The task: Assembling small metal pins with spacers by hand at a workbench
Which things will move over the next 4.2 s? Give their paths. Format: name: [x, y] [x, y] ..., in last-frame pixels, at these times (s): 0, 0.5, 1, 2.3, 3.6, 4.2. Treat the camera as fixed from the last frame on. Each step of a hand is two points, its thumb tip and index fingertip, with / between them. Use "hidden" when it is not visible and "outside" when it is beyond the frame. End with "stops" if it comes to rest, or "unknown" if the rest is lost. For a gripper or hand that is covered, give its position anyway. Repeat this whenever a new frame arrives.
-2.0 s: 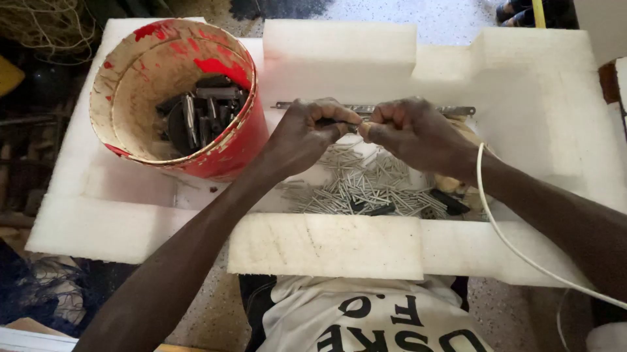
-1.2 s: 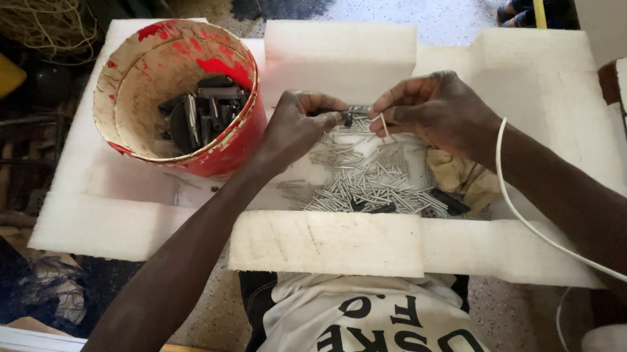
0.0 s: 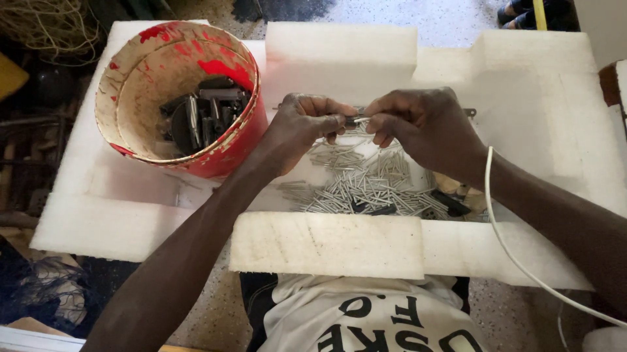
right hand: [374, 120]/[367, 115] [376, 111]/[373, 115] [378, 108]/[375, 114] [384, 122]/[376, 124] [372, 125]/[366, 135] [374, 135]/[371, 143]

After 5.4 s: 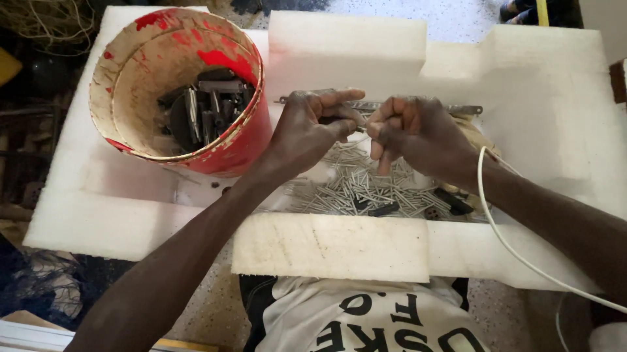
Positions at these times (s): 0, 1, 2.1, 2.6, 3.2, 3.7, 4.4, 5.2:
long black plastic spacer: [338, 121] [348, 116] [344, 121] [346, 122] [351, 123] [352, 126] [355, 127] [346, 108]
few thin metal pins: [362, 128] [367, 116] [358, 121] [360, 122] [362, 125] hidden hidden hidden
left hand: [355, 126]/[365, 93] [352, 114]/[361, 85] [345, 111]/[352, 86] [349, 111]/[356, 83] [350, 111]/[364, 84] [353, 114]/[359, 79] [347, 116]/[365, 82] [359, 115]/[368, 96]
right hand: [375, 130]/[369, 128] [373, 113]/[371, 109] [369, 126]/[363, 124] [371, 128]/[369, 121] [368, 130]/[367, 114] [367, 120]/[359, 102] [361, 112]/[360, 113] [361, 117]/[365, 114]

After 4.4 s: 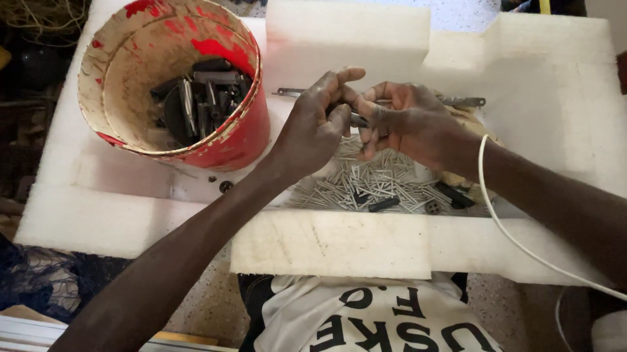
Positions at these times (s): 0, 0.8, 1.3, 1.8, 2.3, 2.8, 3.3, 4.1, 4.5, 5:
long black plastic spacer: [355, 119] [346, 99] [348, 100] [349, 104] [351, 98] [158, 41] hidden hidden hidden hidden
long black plastic spacer: [384, 203] [384, 203] [384, 203] [384, 203] [384, 203] [384, 203] [384, 203] [384, 203] [395, 152] [393, 135]
heap of loose metal pins: [365, 182] [365, 182] [365, 182] [365, 182] [365, 182] [365, 182] [365, 182] [375, 175] [378, 176] [367, 145]
small round black cap: [361, 198] [361, 198] [361, 198] [361, 198] [361, 198] [361, 198] [361, 198] [361, 198] [375, 159] [373, 111]
left hand: [347, 107]/[365, 72] [359, 106]/[368, 86] [358, 108]/[365, 89] [357, 109]/[364, 93] [361, 107]/[367, 90] [167, 53]/[159, 14] [352, 181]/[343, 175] [342, 209]/[340, 211] [356, 191]/[376, 162] [351, 145]/[354, 121]
right hand: [361, 104]/[360, 105] [362, 108]/[365, 105] [370, 100]/[377, 94] [370, 106]/[371, 91] [422, 45]/[410, 63] [408, 210]/[433, 204] [394, 167]/[402, 164] [420, 211]/[432, 201] [387, 189]/[390, 169] [377, 148]/[385, 122]

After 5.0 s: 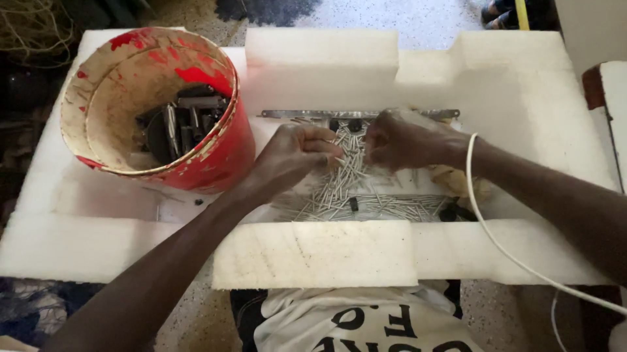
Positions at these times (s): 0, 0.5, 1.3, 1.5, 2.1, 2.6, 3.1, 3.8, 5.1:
long black plastic spacer: [370, 151] [370, 137] [349, 137] [354, 122] [313, 130] [310, 115] [307, 117] [310, 124] [323, 145]
heap of loose metal pins: [349, 161] [335, 195] stops
left hand: [333, 162]/[337, 138] [320, 154]/[321, 141] [346, 129]/[345, 110] [353, 100]/[350, 93] [324, 102]/[324, 103] [321, 105]/[325, 96] [318, 110]/[325, 101] [319, 115]/[327, 105] [348, 145]/[354, 126]
right hand: [361, 163]/[368, 137] [400, 129]/[403, 129] [360, 138]/[350, 132] [360, 112]/[357, 114] [379, 179]/[381, 159] [388, 146]/[376, 149] [392, 140]/[389, 135] [366, 173]/[366, 154] [353, 145]/[348, 139]

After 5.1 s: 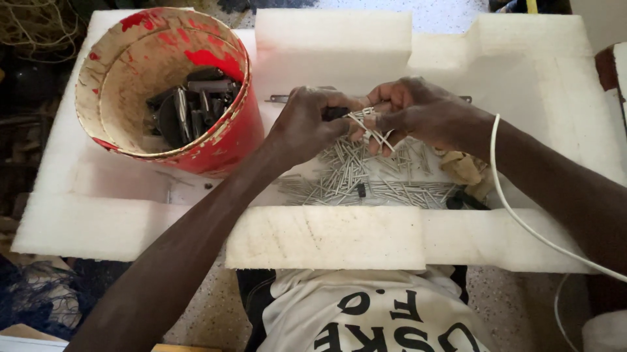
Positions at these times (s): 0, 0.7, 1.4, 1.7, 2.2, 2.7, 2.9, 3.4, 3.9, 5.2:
long black plastic spacer: [335, 113] [327, 105] [329, 110] [330, 102] [332, 104] [350, 102] [352, 104] hidden hidden [345, 90]
small bunch of metal pins: [368, 125] [367, 122] [390, 110] [377, 115] [374, 118] [366, 130] [369, 128] [360, 111] [372, 127] hidden
left hand: [356, 126]/[362, 107] [346, 113]/[349, 103] [355, 118]/[356, 119] [356, 109]/[358, 99] [361, 110]/[362, 90] [358, 136]/[369, 120] [361, 132]/[366, 128] [341, 110]/[343, 113] [359, 127]/[373, 124] [341, 121]/[346, 115]
right hand: [361, 125]/[356, 120] [379, 128]/[365, 124] [375, 90]/[371, 127] [380, 107]/[357, 114] [371, 121]/[345, 110] [370, 125]/[338, 109] [382, 125]/[350, 101] [378, 132]/[352, 102] [368, 113]/[358, 95] [364, 111]/[355, 104]

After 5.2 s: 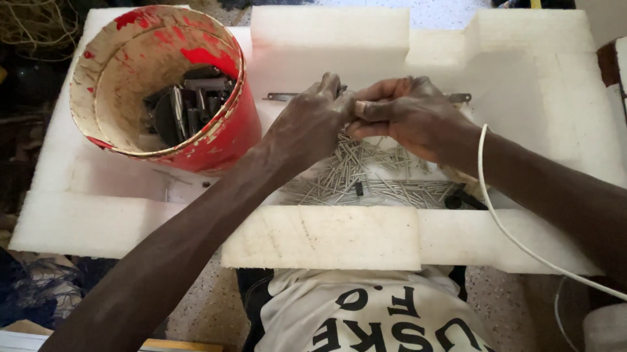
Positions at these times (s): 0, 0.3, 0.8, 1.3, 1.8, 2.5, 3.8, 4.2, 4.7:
long black plastic spacer: [341, 90] [327, 98] hidden hidden hidden [337, 97] stops
left hand: [337, 121]/[343, 115] [347, 100]/[352, 87] [348, 96]/[352, 88] [349, 100]/[351, 96] [347, 90]/[355, 89] [349, 103]/[356, 88] [344, 106]/[354, 93] [342, 105]/[356, 92] [338, 103]/[354, 95]
right hand: [359, 111]/[351, 104] [363, 99]/[360, 94] [367, 97]/[356, 94] [366, 104]/[354, 97] [362, 103]/[359, 98] [366, 93]/[365, 95] [362, 105]/[367, 107] [364, 107]/[369, 106] [362, 106]/[361, 105]

